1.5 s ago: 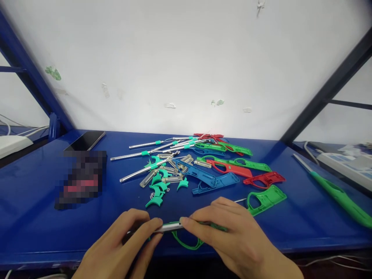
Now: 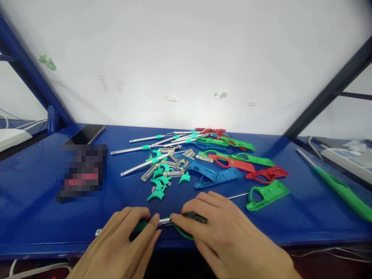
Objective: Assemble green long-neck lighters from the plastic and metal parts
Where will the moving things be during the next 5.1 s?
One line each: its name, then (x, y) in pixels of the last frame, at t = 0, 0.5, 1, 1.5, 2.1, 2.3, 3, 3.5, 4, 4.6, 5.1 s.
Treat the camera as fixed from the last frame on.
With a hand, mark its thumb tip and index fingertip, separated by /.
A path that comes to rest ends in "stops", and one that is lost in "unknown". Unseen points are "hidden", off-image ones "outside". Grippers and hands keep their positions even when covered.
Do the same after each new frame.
metal neck tube with teal collar and wires: (141, 226) (144, 222) (141, 226) (146, 222) (146, 222) (146, 221) (146, 221) (147, 220) (146, 221) (147, 218) (146, 218)
green lighter shell half: (195, 223) (204, 221) (203, 220) (204, 219) (203, 219) (205, 220) (208, 223) stops
teal plastic trigger: (155, 195) (155, 195) (155, 195) (157, 194) (180, 215) (195, 230) (197, 226) stops
right hand: (194, 228)/(170, 221) (216, 232)/(212, 220) (212, 220)/(209, 223) (213, 221)/(209, 223) (209, 226)/(208, 224) (210, 223)/(208, 224) (214, 224)/(211, 226) (223, 226)/(213, 232) (215, 230)/(213, 232) (222, 219)/(214, 216) (213, 219)/(213, 225)

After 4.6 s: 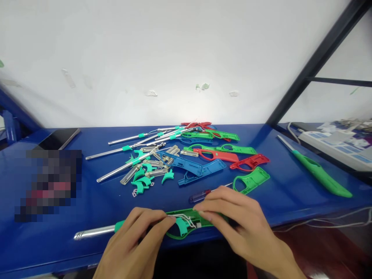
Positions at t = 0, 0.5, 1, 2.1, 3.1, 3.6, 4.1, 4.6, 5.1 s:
left hand: (154, 228)/(172, 220) (154, 229)/(173, 219) (154, 228)/(173, 219) (151, 226)/(176, 217) (147, 226)/(177, 213) (153, 220)/(177, 214) (158, 218)/(177, 215) (160, 229)/(178, 213) (164, 253)/(181, 235)
right hand: (202, 215)/(194, 213) (196, 215)/(195, 222) (195, 212)/(194, 229) (191, 209)/(192, 215) (199, 225)/(197, 219) (201, 221)/(197, 222) (201, 221)/(198, 221) (200, 223)/(197, 223) (196, 234)/(199, 230)

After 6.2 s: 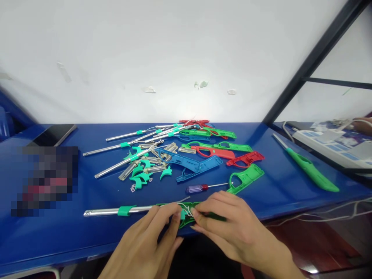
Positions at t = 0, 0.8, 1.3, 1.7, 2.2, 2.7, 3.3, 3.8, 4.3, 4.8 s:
metal neck tube with teal collar and wires: (126, 211) (124, 211) (123, 212) (121, 217) (120, 217) (119, 219) (117, 221) stops
green lighter shell half: (190, 213) (190, 210) (189, 209) (188, 208) stops
teal plastic trigger: (183, 213) (178, 211) stops
clear gas tank with white valve: hidden hidden hidden hidden hidden hidden (155, 169) (155, 169) (152, 168) (190, 171)
left hand: (171, 232)/(184, 214) (143, 216)/(161, 203) (153, 217)/(165, 210) (154, 214)/(166, 209) (154, 216)/(165, 213) (154, 216)/(164, 216) (152, 215)/(164, 212) (143, 205)/(155, 195) (126, 186)/(129, 191) (124, 183)/(129, 191)
right hand: (197, 224)/(196, 228) (210, 214)/(199, 209) (191, 224)/(181, 207) (182, 198)/(180, 200) (190, 202)/(181, 203) (194, 204)/(184, 205) (194, 201)/(181, 197) (164, 166)/(164, 166) (154, 169)/(161, 168) (190, 176)/(192, 181)

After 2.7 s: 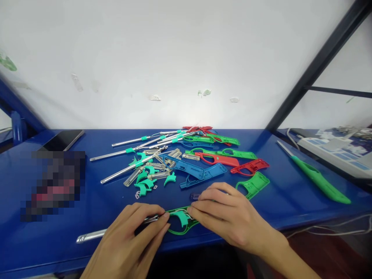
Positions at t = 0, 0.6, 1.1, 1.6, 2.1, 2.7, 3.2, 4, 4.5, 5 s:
clear gas tank with white valve: hidden (160, 175) (160, 175) (157, 174) (196, 179) (193, 206) (190, 217) (185, 215) (181, 216) (178, 221)
small metal valve lever: hidden hidden hidden hidden (134, 194) (135, 192) (163, 208) (161, 212) (162, 219) (160, 227)
teal plastic trigger: (170, 178) (170, 178) (170, 178) (169, 186) (171, 182) stops
left hand: (159, 224)/(169, 225) (157, 223)/(169, 221) (148, 213)/(160, 203) (131, 192)/(133, 197) (129, 189)/(133, 197) (136, 190)/(134, 198) (161, 209)/(163, 211) (161, 210)/(160, 217) (162, 214)/(158, 232) (163, 214)/(135, 233)
right hand: (199, 213)/(189, 213) (199, 210)/(186, 205) (168, 172)/(169, 173) (159, 176)/(165, 174) (195, 184)/(198, 189) (195, 218)/(194, 221) (188, 222)/(192, 221) (177, 217)/(182, 218) (179, 211)/(180, 222) (186, 209)/(175, 222)

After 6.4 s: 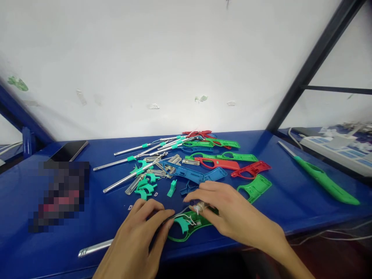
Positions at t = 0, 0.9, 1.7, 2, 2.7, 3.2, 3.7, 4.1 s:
left hand: (170, 219)/(178, 209) (178, 210)/(187, 212) (180, 212)/(190, 212) (181, 212)/(191, 210) (180, 214)/(193, 210) (178, 215)/(191, 214) (180, 217)/(192, 217) (180, 217)/(191, 214)
right hand: (195, 204)/(185, 203) (196, 203)/(188, 210) (204, 214)/(193, 206) (202, 215)/(190, 207) (200, 215)/(188, 203) stops

